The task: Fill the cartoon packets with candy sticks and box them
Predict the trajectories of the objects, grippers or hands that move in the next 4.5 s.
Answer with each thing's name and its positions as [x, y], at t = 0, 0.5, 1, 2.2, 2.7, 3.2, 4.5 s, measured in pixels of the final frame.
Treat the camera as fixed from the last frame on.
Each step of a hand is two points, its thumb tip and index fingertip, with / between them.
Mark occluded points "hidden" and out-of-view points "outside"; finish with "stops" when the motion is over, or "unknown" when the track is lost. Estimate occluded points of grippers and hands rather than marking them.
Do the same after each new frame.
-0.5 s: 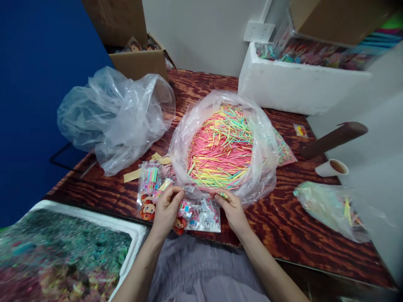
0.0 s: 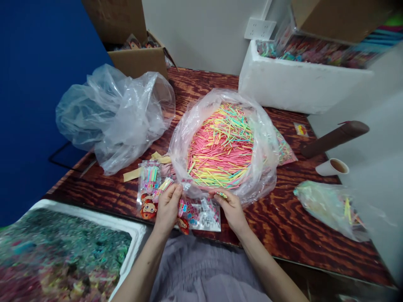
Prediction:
clear cartoon-girl packet: [181, 213] [181, 214] [187, 215] [183, 209] [167, 207] [149, 214] [151, 194]
small bunch of yellow-green candy sticks: [222, 195] [224, 175] [211, 167] hidden [168, 197] [149, 201] [147, 181]
left hand: [182, 187]/[182, 198] [183, 190]/[185, 197] [190, 192]/[193, 201] [185, 193]/[190, 193] [159, 191]/[164, 192] [143, 195]/[147, 196] [137, 178]/[143, 177]
right hand: [214, 195]/[210, 194] [222, 179]/[216, 176] [215, 157]/[210, 161] [192, 195]/[187, 194] [179, 192]/[171, 186] [171, 181]/[163, 175] [171, 176]/[168, 177]

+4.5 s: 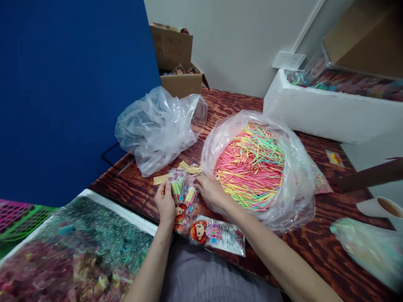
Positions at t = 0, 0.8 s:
clear cartoon-girl packet: [179, 200] [177, 187]
left hand: [170, 183]/[173, 183] [191, 189]/[184, 172]
right hand: [198, 186]/[195, 186] [200, 180]/[194, 176]

